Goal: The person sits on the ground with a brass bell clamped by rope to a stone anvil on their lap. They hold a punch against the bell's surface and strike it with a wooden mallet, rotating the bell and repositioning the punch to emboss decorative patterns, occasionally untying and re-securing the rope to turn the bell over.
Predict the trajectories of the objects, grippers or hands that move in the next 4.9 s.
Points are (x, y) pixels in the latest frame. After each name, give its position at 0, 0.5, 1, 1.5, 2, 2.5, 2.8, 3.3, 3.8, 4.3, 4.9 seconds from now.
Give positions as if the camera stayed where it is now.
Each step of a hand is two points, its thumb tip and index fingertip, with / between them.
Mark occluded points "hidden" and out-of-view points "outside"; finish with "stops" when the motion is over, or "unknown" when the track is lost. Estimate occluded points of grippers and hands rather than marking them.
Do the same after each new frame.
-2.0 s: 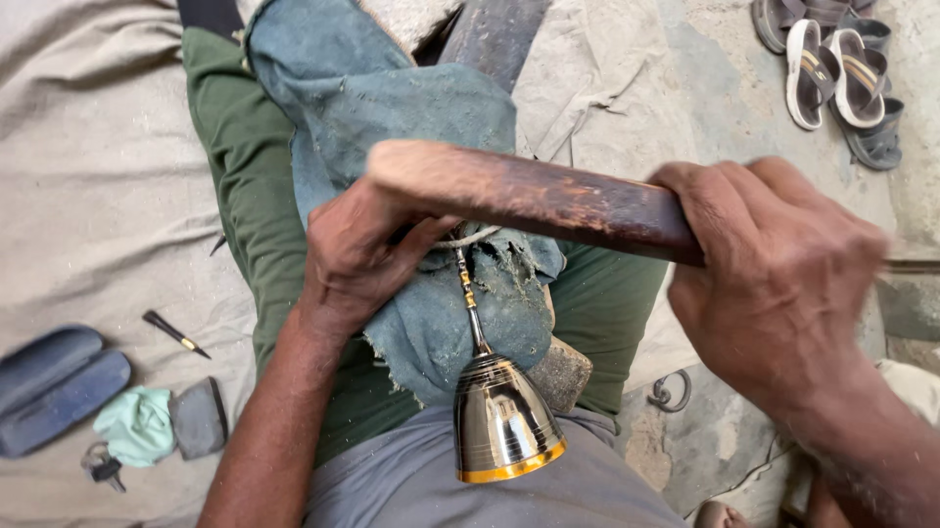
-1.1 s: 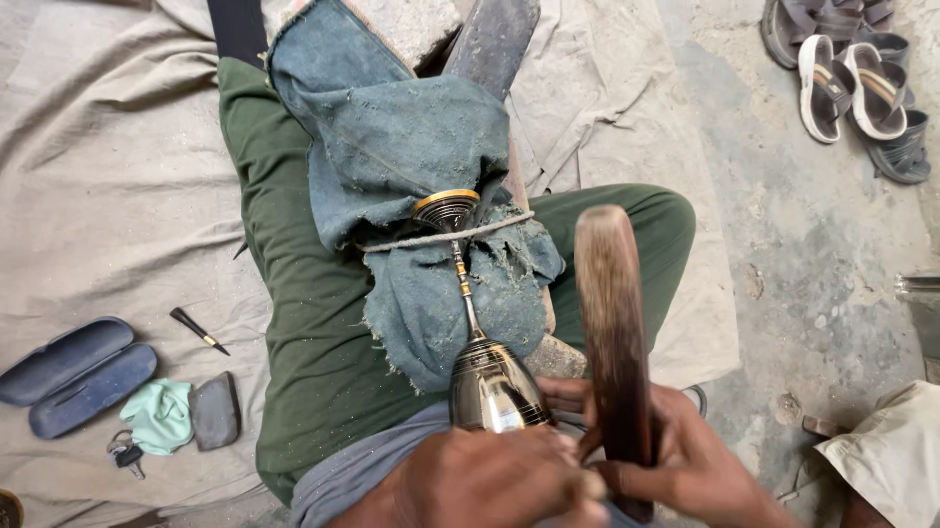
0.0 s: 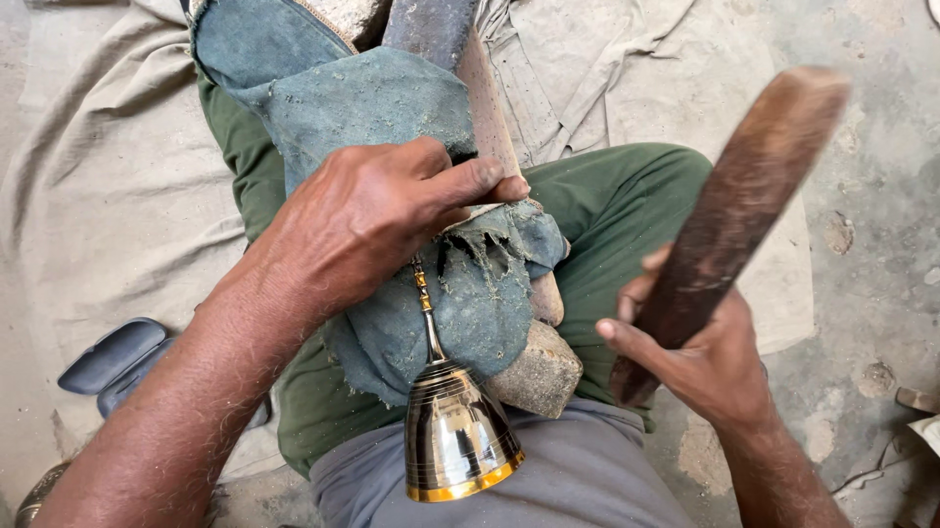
wooden mallet stick: (720, 242) (688, 237) (617, 244) (612, 241) (609, 231) (600, 210) (691, 162) (607, 204) (626, 178) (695, 135) (546, 206)
brown-handled punch: (510, 189) (523, 182) (520, 192) (508, 187) (488, 185) (481, 179) (473, 184) (446, 191) (444, 182) (421, 191) hidden
left hand: (466, 215)/(516, 178) (477, 206)/(510, 174) (486, 222)/(517, 177) (471, 217)/(499, 173) (468, 205)/(487, 160) (463, 212)/(476, 161) (460, 210)/(468, 165) (461, 198)/(461, 160) (454, 201)/(434, 176) (440, 198)/(417, 179) (435, 208)/(413, 191)
right hand: (613, 322)/(644, 270) (614, 309)/(657, 224) (623, 304)/(656, 222) (614, 303)/(651, 218) (634, 294)/(662, 208) (625, 277)/(651, 185) (644, 262)/(681, 162) (656, 253)/(670, 158) (645, 240)/(668, 139) (649, 242)/(697, 136) (632, 231)/(610, 124)

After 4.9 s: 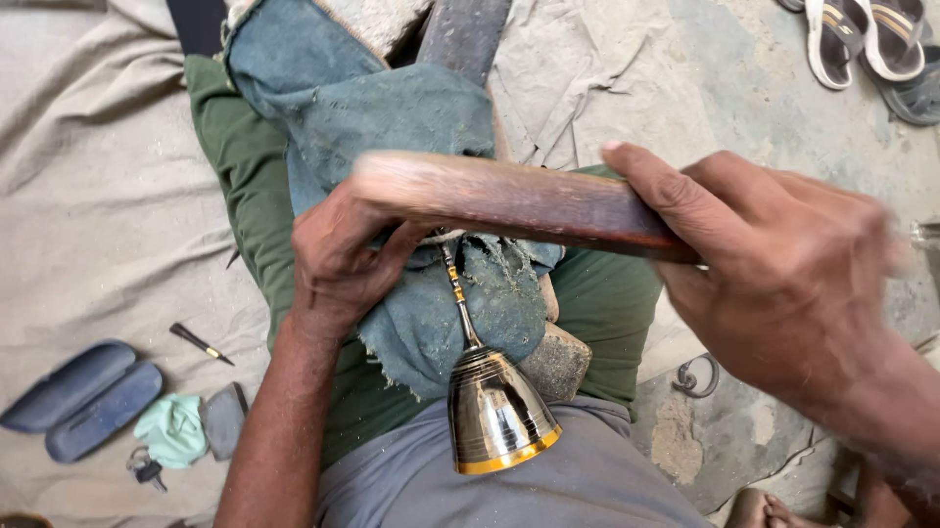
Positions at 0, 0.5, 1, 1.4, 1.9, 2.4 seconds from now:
wooden mallet stick: (551, 205) (546, 183) (570, 212) (621, 367) (630, 320) (713, 204)
brown-handled punch: hidden hidden (361, 260) (387, 233) (421, 198) (494, 195)
left hand: (430, 214)/(412, 197) (413, 227)/(398, 206) (418, 252)/(363, 266) (590, 477)/(611, 483) (463, 221)/(443, 183) (472, 217)/(490, 170)
right hand: (626, 227)/(613, 130) (614, 200)/(617, 117) (619, 262)/(624, 192) (619, 446)/(593, 407) (604, 385)/(594, 335) (628, 295)/(645, 268)

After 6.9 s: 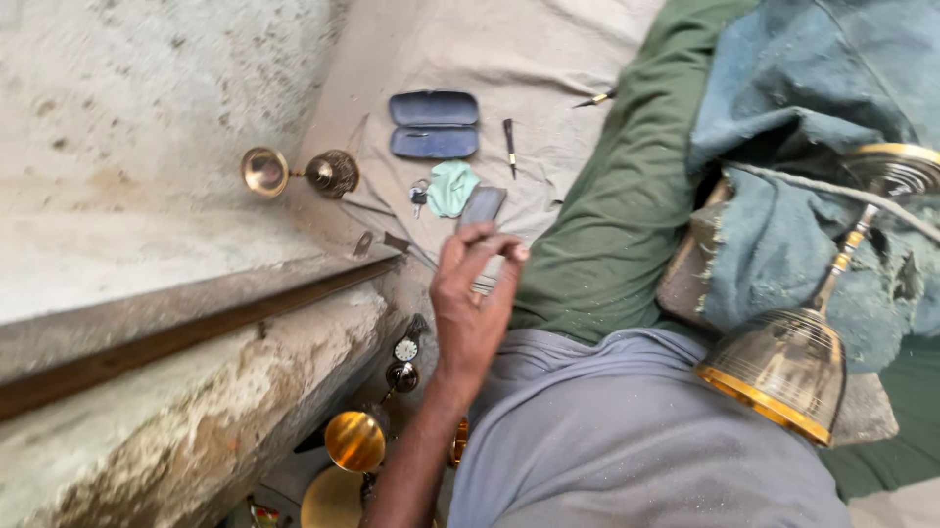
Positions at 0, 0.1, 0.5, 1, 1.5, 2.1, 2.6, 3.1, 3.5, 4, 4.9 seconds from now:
brown-handled punch: (514, 255) (565, 254) (784, 159) outside outside outside outside outside hidden hidden (891, 145)
left hand: (514, 258)/(507, 238) (565, 274)/(558, 247) (791, 203)/(805, 153) outside outside outside outside outside outside outside (924, 200)/(905, 146)

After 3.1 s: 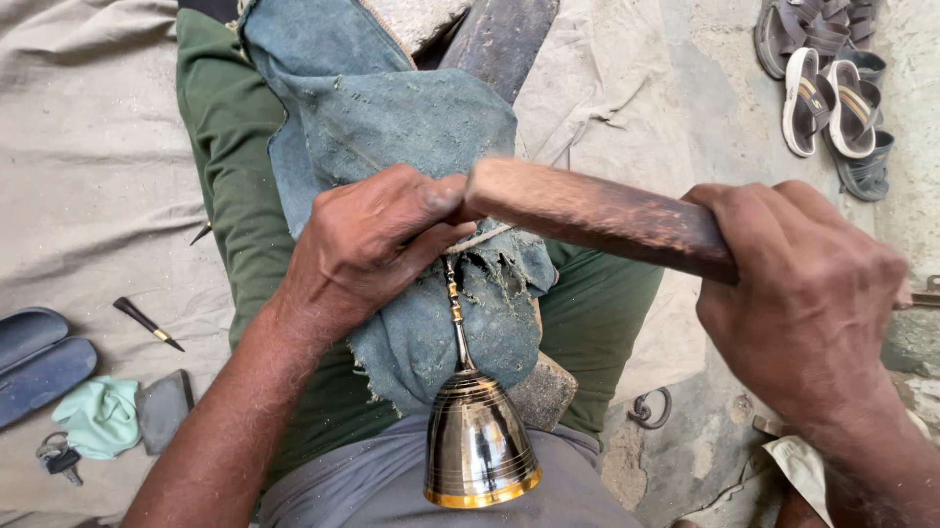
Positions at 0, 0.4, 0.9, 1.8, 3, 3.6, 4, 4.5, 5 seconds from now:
wooden mallet stick: (617, 219) (621, 213) (597, 205) (582, 199) (719, 219) (616, 239) (620, 237) (746, 187) (614, 238)
brown-handled punch: (464, 211) hidden hidden (378, 235) (481, 187) (515, 210) (507, 202) (500, 203) (423, 211)
left hand: (467, 229)/(474, 186) (465, 223)/(467, 181) (458, 219)/(443, 194) (431, 256)/(381, 238) (487, 224)/(490, 165) (484, 238)/(515, 184) (481, 230)/(515, 179) (474, 228)/(497, 185) (468, 230)/(489, 194)
right hand: (698, 231)/(714, 196) (718, 234)/(723, 203) (709, 222)/(710, 193) (661, 256)/(656, 220) (640, 331)/(668, 309) (659, 289)/(678, 257) (653, 285)/(679, 261) (660, 261)/(697, 243) (664, 262)/(704, 248)

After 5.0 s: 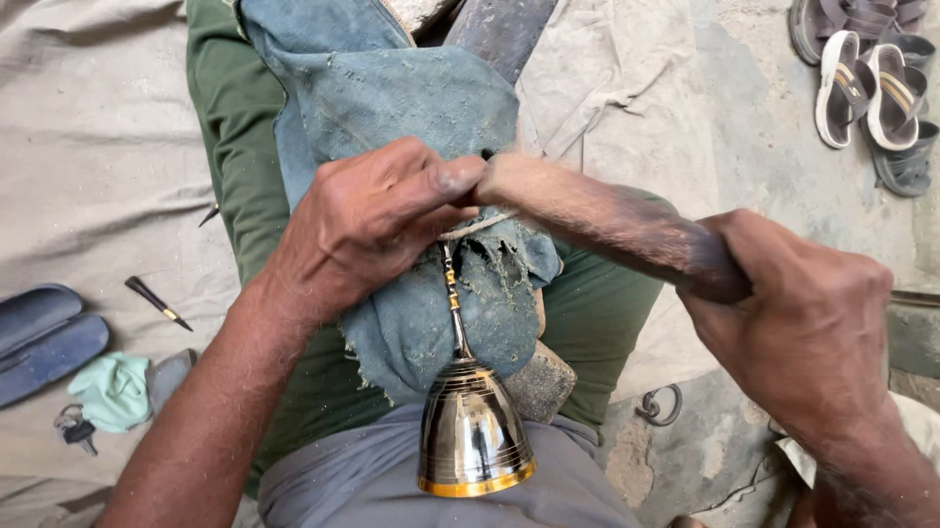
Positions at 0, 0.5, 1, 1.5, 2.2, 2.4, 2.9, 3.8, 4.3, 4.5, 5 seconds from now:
wooden mallet stick: (620, 227) (659, 302) (583, 350) stops
brass bell-shaped goblet: (470, 393) (470, 393) (456, 392) (434, 408) (407, 392) (393, 441) (459, 195) (414, 205) (405, 215) (404, 218) (404, 200)
brown-handled punch: (415, 194) (306, 201) (415, 241) (452, 257) (459, 192) (436, 198) (403, 389) (402, 233) (388, 238) (384, 247) (373, 210)
rope loop: (472, 229) (472, 229) (464, 216) (472, 207) (490, 155) (460, 166) (436, 294) (477, 274) stops
dark flat slab: (498, 35) (498, 35) (498, 35) (498, 35) (498, 35) (498, 35) (498, 35) hidden hidden (491, 40) (480, 72)
frayed blue cloth: (408, 120) (408, 120) (408, 120) (408, 120) (408, 120) (408, 120) (408, 120) (408, 120) (408, 120) (408, 120) (366, 114)
left hand: (465, 216)/(485, 177) (364, 214)/(306, 160) (412, 257)/(411, 222) (453, 236)/(452, 192) (465, 164)/(461, 139) (461, 182)/(451, 135) (425, 374)/(425, 319) (461, 227)/(392, 184) (444, 218)/(391, 187) (444, 219)/(391, 188) (422, 184)/(377, 181)
right hand: (672, 254)/(716, 240) (630, 337)/(664, 310) (504, 450)/(513, 368) (451, 440)/(487, 325) (473, 240)/(498, 210) (528, 322)/(544, 306) outside outside (495, 136)/outside (475, 125)/outside (445, 134)/(480, 23)

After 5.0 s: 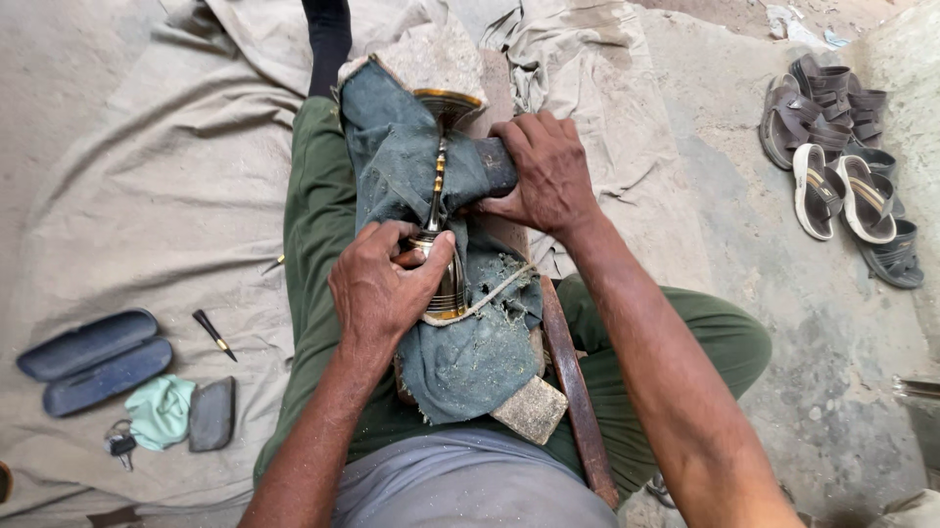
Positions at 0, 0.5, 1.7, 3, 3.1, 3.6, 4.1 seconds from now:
wooden mallet stick: (576, 389) (576, 389) hidden (703, 263) (704, 250) (665, 304) (648, 329)
brown-handled punch: (410, 258) (402, 268) hidden (454, 215) (457, 212) (268, 247) (268, 303)
dark flat slab: (496, 166) (491, 194) (522, 193) stops
frayed blue cloth: (411, 191) (403, 194) (440, 309) (409, 197) stops
left hand: (449, 240)/(415, 238) (438, 247)/(404, 245) (366, 251)/(361, 241) (453, 258)/(454, 204) (455, 260)/(458, 206) (292, 273)/(272, 244) (237, 320)/(208, 331)
right hand: (468, 208)/(498, 134) (469, 232)/(498, 172) (476, 384)/(486, 323) (610, 339)/(633, 291) (615, 323)/(641, 286) (627, 354)/(639, 324) (619, 370)/(660, 364)

